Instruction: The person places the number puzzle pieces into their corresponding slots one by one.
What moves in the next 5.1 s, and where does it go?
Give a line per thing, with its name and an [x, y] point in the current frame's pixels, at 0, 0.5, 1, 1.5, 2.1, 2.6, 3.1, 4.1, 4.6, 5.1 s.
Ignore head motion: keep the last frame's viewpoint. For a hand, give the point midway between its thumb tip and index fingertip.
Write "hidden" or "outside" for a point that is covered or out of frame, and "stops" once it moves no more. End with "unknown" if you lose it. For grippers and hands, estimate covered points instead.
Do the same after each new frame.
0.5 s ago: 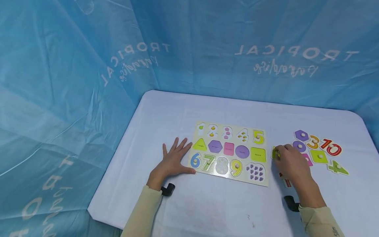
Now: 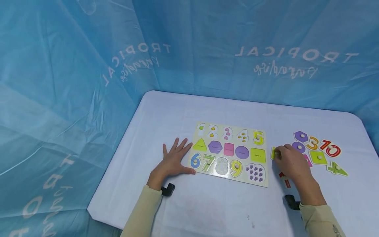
lime green triangle puzzle piece: [275, 153] [263, 151] [251, 147] [236, 149] [220, 150] [208, 149] [200, 147] [197, 146] [198, 145] [200, 146]
right hand: [277, 156] [267, 151] [254, 147] [239, 148] [223, 149] [210, 148] [204, 147] [199, 145] [199, 145] [205, 148]

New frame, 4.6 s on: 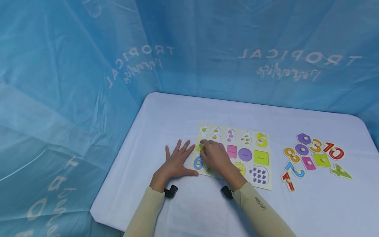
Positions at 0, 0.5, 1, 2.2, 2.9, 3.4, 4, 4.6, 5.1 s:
red number 1 puzzle piece: [288, 181] [288, 181] [288, 181] [288, 181] [288, 181] [289, 180] [280, 175] [264, 162] [251, 156]
right hand: [202, 146] [208, 150] [218, 153] [255, 164] [282, 178] [287, 183] [280, 177] [265, 163] [252, 156]

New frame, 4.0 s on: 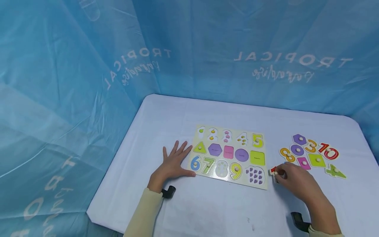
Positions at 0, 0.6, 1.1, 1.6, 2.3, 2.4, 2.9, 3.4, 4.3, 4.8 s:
red number 1 puzzle piece: [275, 173] [259, 161] [246, 154] [228, 145] [214, 139] [212, 139] [204, 134] stops
right hand: [276, 176] [261, 163] [248, 156] [231, 147] [217, 140] [216, 139] [208, 135] [203, 132] [202, 133] [206, 135]

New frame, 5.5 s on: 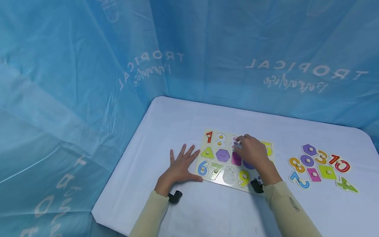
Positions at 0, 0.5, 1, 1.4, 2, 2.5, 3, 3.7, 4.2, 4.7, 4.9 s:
blue number 2 puzzle piece: [299, 180] [299, 180] [299, 180] [299, 180] [299, 180] [297, 177] [297, 177] [286, 170] [276, 160] [263, 153] [257, 152]
right hand: [237, 145] [263, 156] [282, 167] [299, 174] [301, 181] [300, 181] [299, 180] [286, 171] [276, 161] [263, 155] [258, 152]

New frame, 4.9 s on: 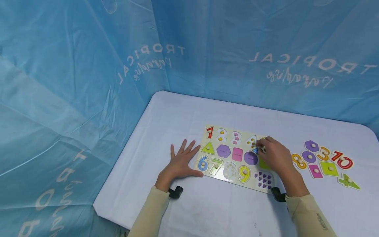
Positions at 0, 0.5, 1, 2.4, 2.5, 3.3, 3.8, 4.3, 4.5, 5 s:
blue number 2 puzzle piece: [258, 149] [246, 146] [233, 142] [220, 136] stops
right hand: [258, 148] [247, 145] [234, 143] [221, 136] [221, 136] [222, 138] [224, 137] [236, 141] [242, 142] [255, 147]

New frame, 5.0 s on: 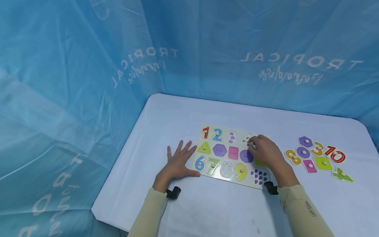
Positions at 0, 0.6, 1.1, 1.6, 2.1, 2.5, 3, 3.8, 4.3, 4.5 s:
orange number 8 puzzle piece: [293, 157] [293, 157] [293, 157] [293, 157] [291, 156] [291, 157] [281, 159] [267, 163] [244, 166] [238, 168]
right hand: [250, 145] [262, 148] [277, 152] [293, 158] [295, 159] [294, 159] [285, 160] [268, 162] [245, 165] [239, 166]

